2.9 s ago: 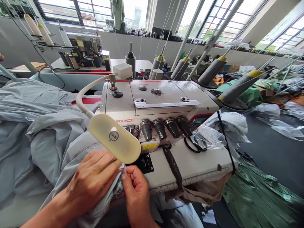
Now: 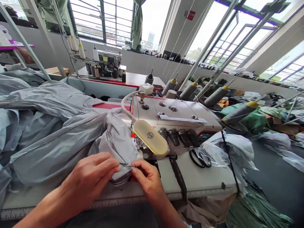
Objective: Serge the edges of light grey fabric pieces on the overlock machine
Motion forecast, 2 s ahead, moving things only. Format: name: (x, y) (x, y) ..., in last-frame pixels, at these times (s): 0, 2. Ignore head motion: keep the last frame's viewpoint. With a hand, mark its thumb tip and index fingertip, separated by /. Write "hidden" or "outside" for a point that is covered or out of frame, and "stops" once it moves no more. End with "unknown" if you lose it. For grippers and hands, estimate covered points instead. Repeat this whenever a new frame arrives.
light grey fabric piece: (102, 144) (104, 163)
left hand: (117, 160)/(120, 163) (144, 201)/(131, 209)
right hand: (132, 169)/(128, 172) (134, 182)/(134, 188)

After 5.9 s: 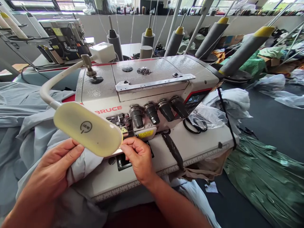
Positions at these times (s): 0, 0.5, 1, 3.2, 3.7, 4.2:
light grey fabric piece: (64, 158) (61, 151) (71, 146) (74, 179) (70, 167) (60, 157)
left hand: (87, 149)/(91, 135) (90, 164)/(89, 158) (88, 164)/(86, 154) (78, 150)/(80, 145) unknown
right hand: (122, 146)/(120, 149) (115, 152)/(109, 148) (156, 165)/(154, 170) (113, 164)/(114, 143) (115, 162)/(111, 146) (111, 165)/(106, 152)

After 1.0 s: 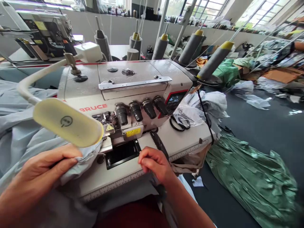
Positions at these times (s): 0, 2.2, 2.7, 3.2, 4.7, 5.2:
light grey fabric piece: (52, 146) (55, 178) (51, 166) (39, 156) (44, 156) (45, 154)
left hand: (72, 163)/(69, 153) (61, 149)/(63, 145) unknown
right hand: (140, 159)/(138, 164) (98, 161)/(100, 141) (100, 159)/(96, 144) (96, 162)/(91, 151) (111, 160)/(108, 164) (111, 160)/(107, 160)

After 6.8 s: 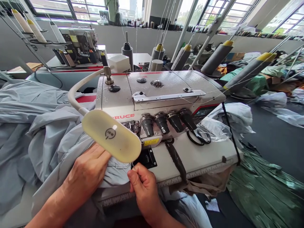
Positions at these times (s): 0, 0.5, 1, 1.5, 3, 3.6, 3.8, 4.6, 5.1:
light grey fabric piece: (74, 153) (71, 153) (66, 153) (66, 147) (70, 148) (61, 144) (69, 163) (75, 170) (74, 170)
left hand: (108, 156)/(113, 160) (108, 164)/(114, 158) (107, 167)/(111, 161) (111, 151)/(110, 154) (106, 157)/(114, 154) (103, 159)/(114, 156) (120, 172)/(127, 162) (120, 150)/(115, 149) (117, 154)/(118, 151)
right hand: (129, 170)/(134, 186) (129, 167)/(130, 177) (123, 168)/(127, 180) (129, 170)/(134, 179) (129, 165)/(130, 175) (129, 160)/(130, 170) (129, 158)/(129, 170) (106, 182)/(103, 165) (131, 153)/(124, 150)

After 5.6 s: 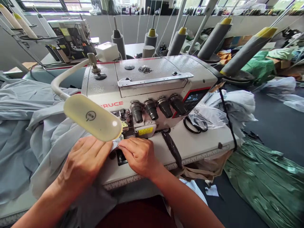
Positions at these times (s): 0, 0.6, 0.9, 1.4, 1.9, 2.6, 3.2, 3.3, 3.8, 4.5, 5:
light grey fabric piece: (57, 152) (70, 156) (72, 156) (65, 146) (65, 154) (87, 136) (90, 135) (77, 149) (62, 147) (62, 141) (53, 141)
left hand: (105, 149)/(112, 146) (111, 143)/(113, 142) (112, 142)/(113, 141) (103, 148)/(101, 141) (112, 151)/(115, 146) unknown
right hand: (123, 144)/(119, 148) (132, 141)/(128, 139) (120, 141)/(114, 140) (124, 141)/(118, 145) (125, 143)/(120, 145) (101, 170)/(100, 150) (99, 162)/(100, 159) (100, 165)/(99, 166) (123, 149)/(120, 147) (124, 142)/(121, 147) (121, 140)/(118, 146)

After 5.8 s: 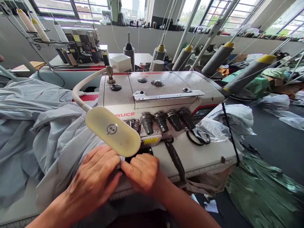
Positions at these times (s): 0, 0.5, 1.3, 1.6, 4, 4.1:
light grey fabric piece: (71, 158) (76, 160) (95, 143) (78, 161) (49, 157) (50, 164)
left hand: (113, 167)/(119, 162) (122, 162)/(125, 157) (120, 147)/(120, 147) (121, 163)/(126, 161) (11, 162)/(17, 165) (9, 172)/(15, 174)
right hand: (124, 168)/(121, 166) (132, 166)/(126, 166) (99, 181)/(91, 177) (134, 165)/(125, 156) unknown

